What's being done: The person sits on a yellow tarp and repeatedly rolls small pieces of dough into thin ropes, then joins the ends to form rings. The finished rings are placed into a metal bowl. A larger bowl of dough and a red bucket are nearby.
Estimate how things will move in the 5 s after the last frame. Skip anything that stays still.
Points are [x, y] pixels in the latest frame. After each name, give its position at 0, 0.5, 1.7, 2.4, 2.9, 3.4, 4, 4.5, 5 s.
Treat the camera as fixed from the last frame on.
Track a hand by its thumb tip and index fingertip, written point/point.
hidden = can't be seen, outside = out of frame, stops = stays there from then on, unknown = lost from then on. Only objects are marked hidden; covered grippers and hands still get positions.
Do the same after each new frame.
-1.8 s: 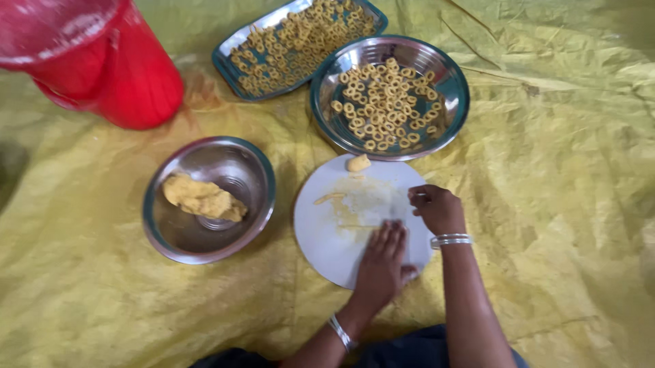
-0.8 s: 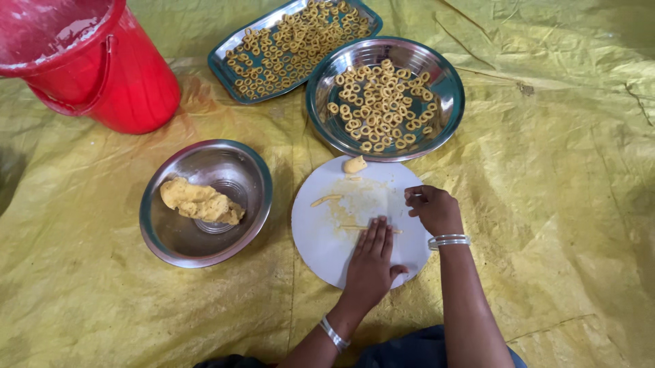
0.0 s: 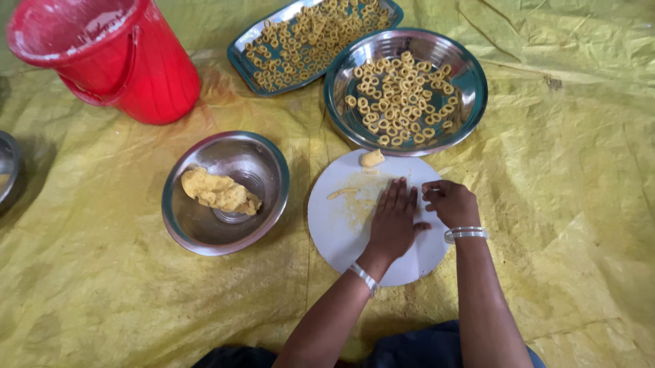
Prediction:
left hand: [430, 227]/[411, 189] [395, 246]/[373, 205] [421, 234]/[405, 199] [430, 242]/[417, 202] [437, 255]/[419, 211] [426, 240]/[413, 200] [396, 229]/[380, 194] [403, 224]/[386, 192] [398, 230]/[382, 196]

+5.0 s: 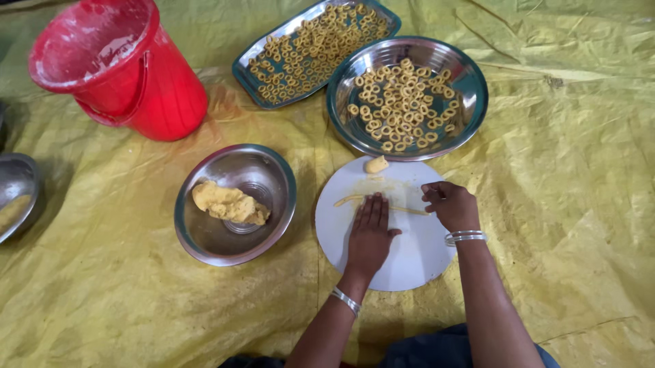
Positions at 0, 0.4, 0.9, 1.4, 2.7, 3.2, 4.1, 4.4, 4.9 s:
long thin dough rope: [396, 209] [396, 218] [385, 229] [392, 227] [390, 231] [385, 220] [391, 191] [389, 195] [391, 197]
left hand: [400, 233]/[382, 201] [400, 245]/[384, 209] [425, 273]/[409, 234] [446, 275]/[427, 234] [400, 231]/[406, 236] [375, 215]/[379, 214] [386, 187]/[391, 187] [387, 190]/[392, 187] [392, 197]/[388, 190]
right hand: [423, 188]/[424, 190] [424, 186]/[422, 186] [446, 181]/[442, 182] [438, 180]/[439, 186] [406, 231]/[407, 225] [400, 229]/[395, 217] [401, 201]/[401, 193] [399, 204]/[399, 196] [397, 207]/[400, 196]

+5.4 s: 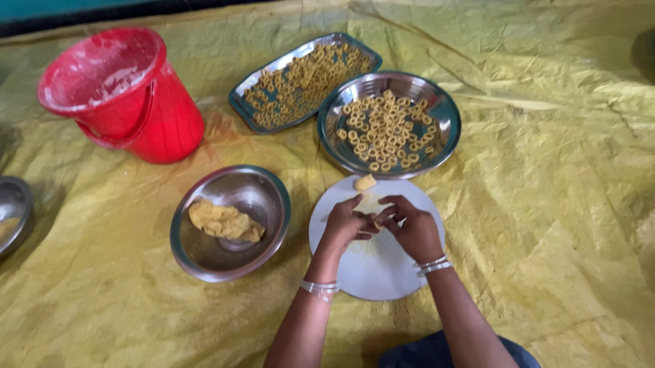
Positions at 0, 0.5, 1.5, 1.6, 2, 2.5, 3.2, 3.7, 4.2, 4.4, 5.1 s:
long thin dough rope: [377, 222] [380, 230] [400, 226] [400, 225] [393, 221] [395, 222] [375, 215] [376, 221] [374, 225] [374, 226] [362, 242]
small dough ring: hidden [380, 230] [364, 245] [363, 246] [368, 153] hidden hidden hidden hidden hidden hidden
left hand: [374, 213]/[360, 195] [377, 220]/[367, 199] [366, 235]/[363, 225] [364, 237]/[361, 227] [367, 153]/[367, 153] [391, 246]/[397, 250] [365, 214]/[366, 211] [369, 216]/[372, 219] [371, 228]/[359, 201] [368, 230]/[360, 201] [363, 231]/[367, 236]
right hand: [380, 220]/[383, 205] [385, 222]/[377, 221] [395, 211]/[392, 217] [395, 212]/[392, 217] [393, 213]/[391, 219] [394, 214]/[390, 204] [385, 213]/[384, 209] [378, 220]/[379, 212] [379, 226]/[372, 210] [376, 227]/[372, 209] [411, 205]/[409, 195]

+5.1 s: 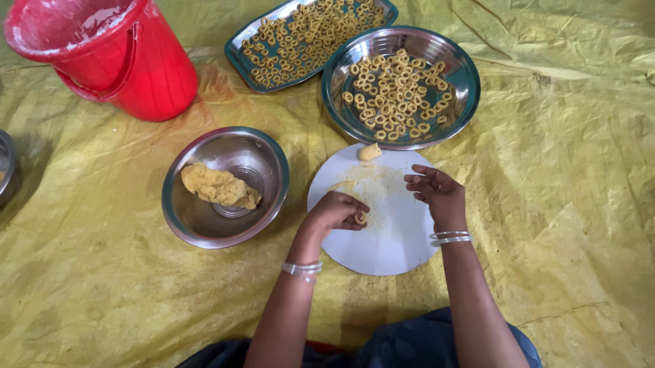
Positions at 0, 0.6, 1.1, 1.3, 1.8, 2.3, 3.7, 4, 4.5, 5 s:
short dough strip: [342, 184] [363, 178] [378, 174] hidden hidden hidden hidden hidden hidden hidden
left hand: [363, 206]/[367, 211] [346, 189]/[347, 186] [367, 172]/[368, 170] [366, 169]/[370, 166] [370, 176]/[373, 173] [383, 198]/[386, 197] [408, 278]/[396, 228] [424, 228]/[410, 185] [403, 285]/[397, 232] [405, 229]/[398, 183]
right hand: [417, 182]/[416, 171] [422, 176]/[420, 166] [422, 174]/[420, 166] [423, 174]/[420, 166] [424, 172]/[421, 166] [426, 172]/[424, 165] [440, 171]/[439, 163] [442, 172]/[442, 164] stops

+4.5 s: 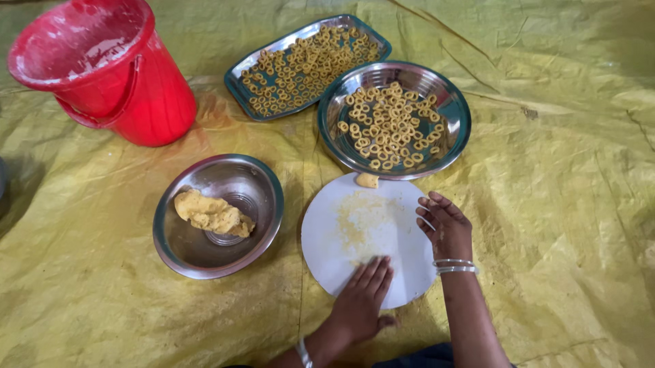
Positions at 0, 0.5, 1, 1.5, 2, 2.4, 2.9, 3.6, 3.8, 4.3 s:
thin dough rope: hidden hidden [368, 254] hidden hidden hidden hidden [370, 279] [365, 273] [372, 261]
left hand: [398, 321]/[390, 266] [398, 264]/[390, 217] [288, 217]/[291, 199] [405, 267]/[402, 225] [409, 240]/[400, 199] [402, 270]/[395, 229] [399, 288]/[383, 243] [381, 296]/[382, 267] [377, 276]/[378, 271] [375, 279]/[369, 245]
right hand: [434, 205]/[433, 196] [435, 203]/[434, 194] [433, 205]/[434, 196] [441, 203]/[442, 193] [438, 206]/[441, 197] [441, 210]/[447, 200] [455, 218]/[469, 207] [449, 216]/[462, 208] stops

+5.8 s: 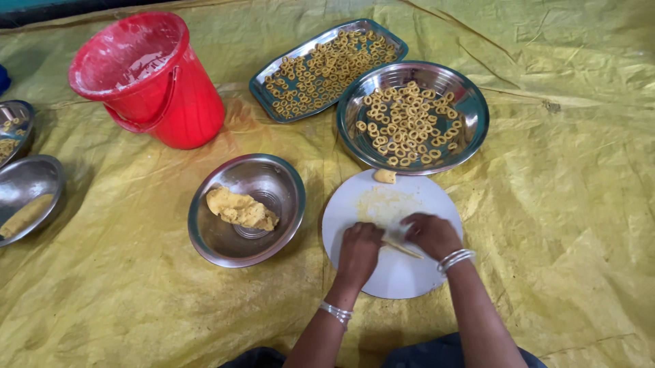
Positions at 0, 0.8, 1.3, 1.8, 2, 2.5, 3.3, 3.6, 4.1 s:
thin dough rope: [397, 246] [399, 232] [401, 226] [402, 234] [402, 237] [405, 240] [406, 246] [406, 249] [402, 234]
left hand: [384, 243]/[384, 233] [408, 256]/[392, 225] [410, 246]/[392, 217] [413, 243]/[402, 216] [417, 267]/[404, 233] [423, 273]/[408, 238] [358, 219]/[349, 196] [347, 220]/[345, 198] [348, 218]/[343, 196]
right hand: [412, 235]/[406, 225] [417, 223]/[420, 215] [415, 214]/[417, 210] [416, 218]/[416, 212] [416, 216]/[414, 210] [417, 217]/[413, 210] [372, 252]/[391, 216] [362, 268]/[391, 233] [365, 259]/[383, 227]

